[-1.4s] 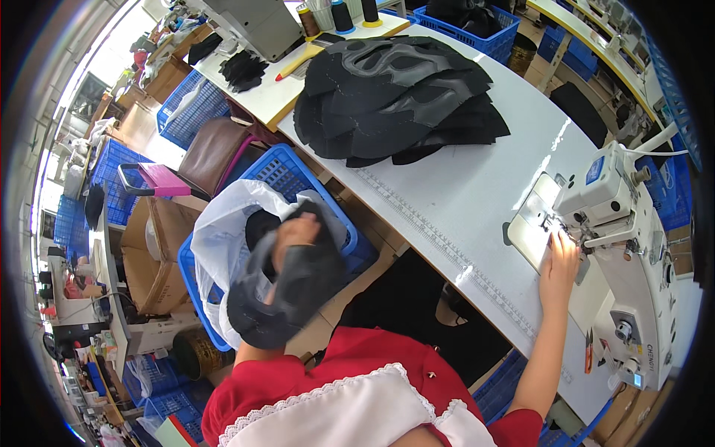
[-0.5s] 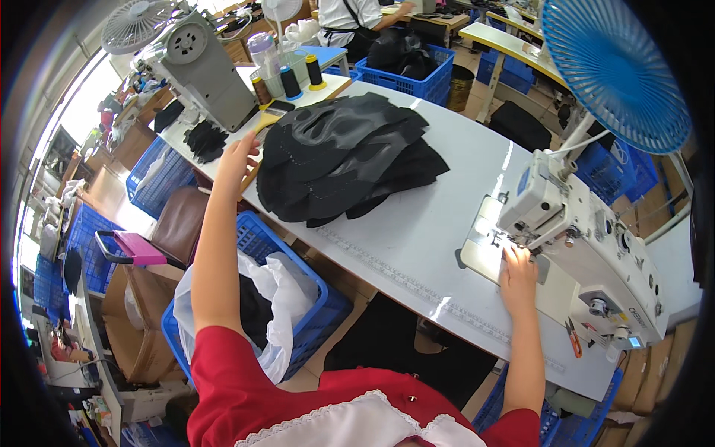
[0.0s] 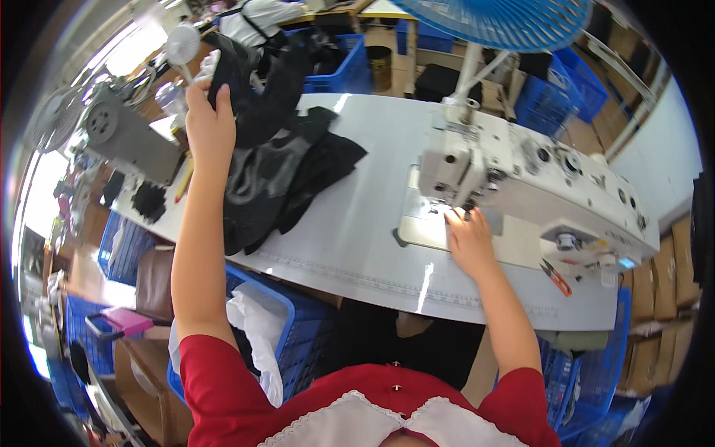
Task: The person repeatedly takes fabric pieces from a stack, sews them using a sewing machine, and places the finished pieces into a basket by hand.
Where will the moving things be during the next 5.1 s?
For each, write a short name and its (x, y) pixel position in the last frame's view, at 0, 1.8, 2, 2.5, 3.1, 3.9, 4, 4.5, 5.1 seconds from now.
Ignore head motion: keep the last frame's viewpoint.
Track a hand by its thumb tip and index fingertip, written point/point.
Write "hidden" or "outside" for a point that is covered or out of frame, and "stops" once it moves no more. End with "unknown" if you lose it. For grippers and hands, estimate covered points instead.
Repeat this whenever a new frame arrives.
black fabric shoe upper: (259, 89) (405, 212) (405, 215) (409, 216) (408, 214) (371, 124) (369, 124) (372, 124) (378, 115)
left hand: (228, 88)/(218, 86) (412, 211)/(401, 208) (412, 212)/(404, 206) (414, 218)/(409, 209) (413, 214)/(413, 203) (413, 204)/(414, 193) (412, 204)/(413, 194) (413, 204)/(414, 194) (412, 193)/(413, 182)
right hand: (453, 233)/(450, 216) (449, 237)/(442, 224) (451, 238)/(451, 235) (448, 239)/(447, 235) (446, 239)/(446, 231) (442, 237)/(445, 223) stops

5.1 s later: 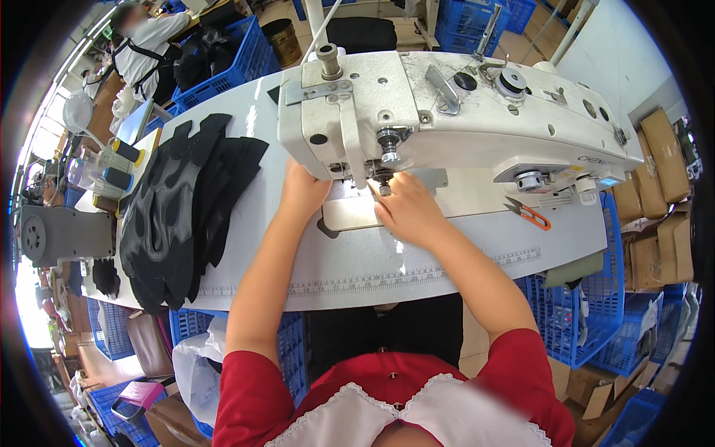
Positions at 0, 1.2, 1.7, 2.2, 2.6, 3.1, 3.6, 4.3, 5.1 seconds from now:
black fabric shoe upper: (275, 95) (298, 153) (341, 211) (346, 193) (353, 197) (349, 196) stops
left hand: (331, 168)/(330, 155) (298, 149)/(289, 120) (321, 226)/(344, 214) (336, 225)/(344, 205) (336, 232)/(348, 212) (340, 230)/(348, 209) (340, 220)/(347, 203) stops
right hand: (381, 206)/(381, 190) (420, 154)/(416, 143) (414, 205)/(398, 195) (391, 218)/(390, 211) (388, 220)/(383, 209) (384, 220)/(377, 205) (386, 210)/(384, 208) (387, 211)/(385, 208) (386, 210)/(381, 204)

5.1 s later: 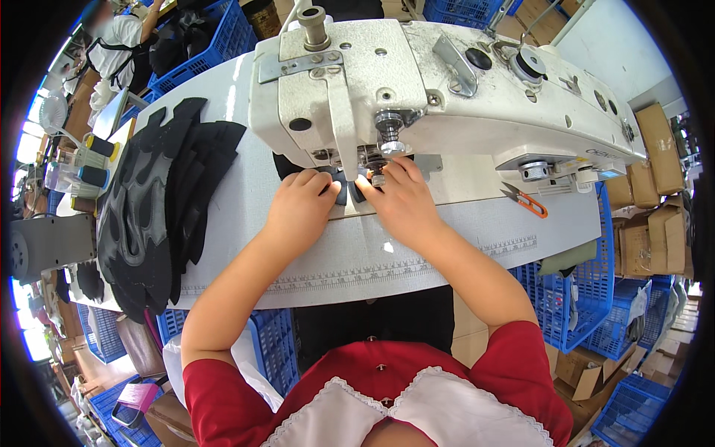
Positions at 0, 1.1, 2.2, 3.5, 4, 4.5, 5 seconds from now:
black fabric shoe upper: (334, 175) hidden hidden (224, 361) (223, 365) hidden hidden
black fabric shoe upper: (140, 205) (140, 205) (140, 205) (140, 205) (140, 205) (133, 220) (200, 61)
left hand: (327, 203)/(332, 187) (324, 177)/(322, 174) (322, 171)/(317, 170) (211, 365)/(206, 360) (166, 342)/(165, 341) (140, 267)/(124, 277) (166, 99)/(167, 94)
right hand: (376, 195)/(370, 188) (380, 189)/(369, 180) (379, 186)/(368, 176) (394, 169)/(374, 150) (399, 175)/(380, 153) (389, 178)/(374, 160) (374, 182)/(376, 177)

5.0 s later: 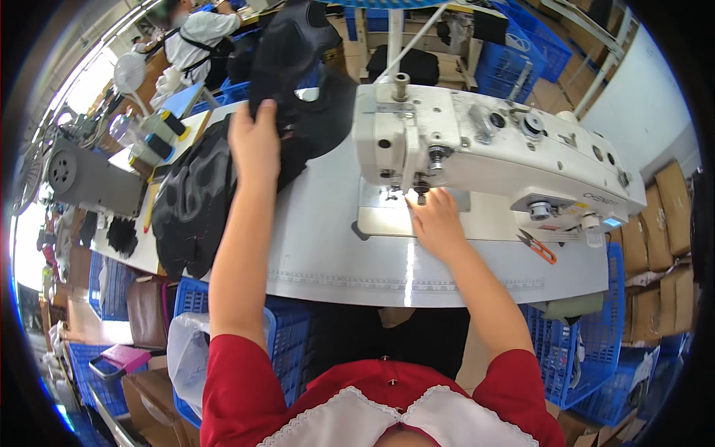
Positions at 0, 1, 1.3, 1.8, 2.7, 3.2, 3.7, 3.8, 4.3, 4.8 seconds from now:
black fabric shoe upper: (299, 84) (375, 200) (374, 202) (374, 201) (377, 200) (372, 197) (331, 97) (331, 97) (330, 95) hidden
left hand: (270, 103)/(269, 100) (372, 189)/(368, 179) (374, 208)/(363, 195) (377, 199)/(372, 189) (379, 203)/(375, 194) (378, 196)/(375, 185) (377, 186)/(374, 174) (377, 185)/(374, 172) (377, 186)/(375, 173) (373, 179)/(369, 168)
right hand: (414, 216)/(416, 212) (416, 217)/(413, 211) (418, 223)/(411, 215) (418, 221)/(414, 215) (414, 222)/(406, 211) (415, 222)/(413, 211) (408, 216)/(406, 201) (407, 216)/(402, 199) (409, 218)/(407, 203) (410, 219)/(409, 205)

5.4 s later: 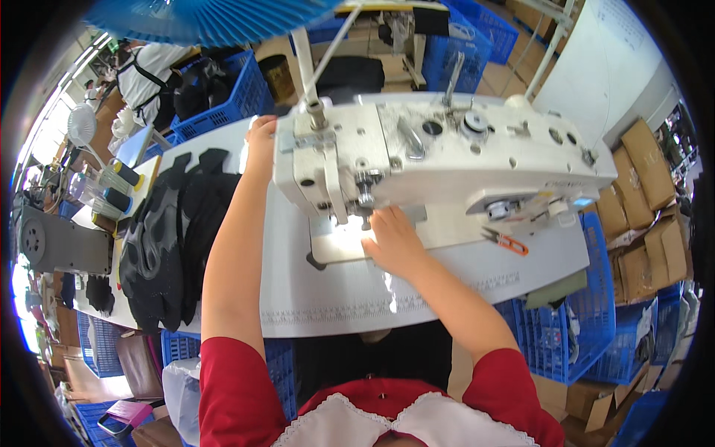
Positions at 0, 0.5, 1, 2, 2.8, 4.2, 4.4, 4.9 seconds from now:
black fabric shoe upper: hidden (334, 88) (322, 213) (348, 230) (347, 230) (355, 235) (354, 234) (349, 232)
left hand: (294, 125)/(294, 120) (302, 77)/(310, 75) (309, 223)/(313, 193) (335, 260)/(343, 239) (335, 260)/(343, 237) (337, 248)/(340, 237) stops
right hand: (370, 237)/(375, 221) (398, 169)/(398, 162) (418, 185)/(416, 175) (378, 255)/(374, 245) (375, 254)/(371, 242) (380, 244)/(378, 239) stops

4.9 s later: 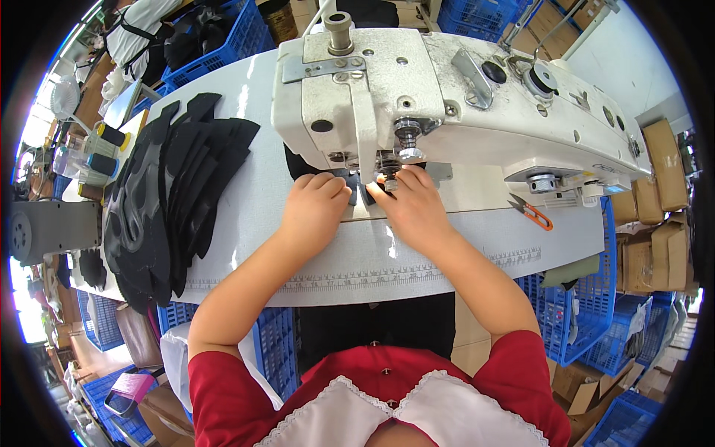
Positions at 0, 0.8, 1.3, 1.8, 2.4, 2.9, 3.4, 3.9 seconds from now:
black fabric shoe upper: (353, 187) (352, 180) (297, 158) hidden hidden hidden hidden (283, 261)
left hand: (339, 204)/(346, 191) (337, 195)/(342, 183) (331, 188)/(337, 177) (335, 176)/(331, 176) (334, 172)/(331, 172) (330, 178)/(329, 177) (331, 175)/(332, 170) (283, 297)/(276, 280)
right hand: (389, 201)/(383, 192) (388, 197)/(381, 191) (389, 197)/(382, 189) (387, 191)/(380, 177) (385, 190)/(380, 176) (385, 192)/(377, 173) (388, 192)/(382, 173) (403, 188)/(386, 163)

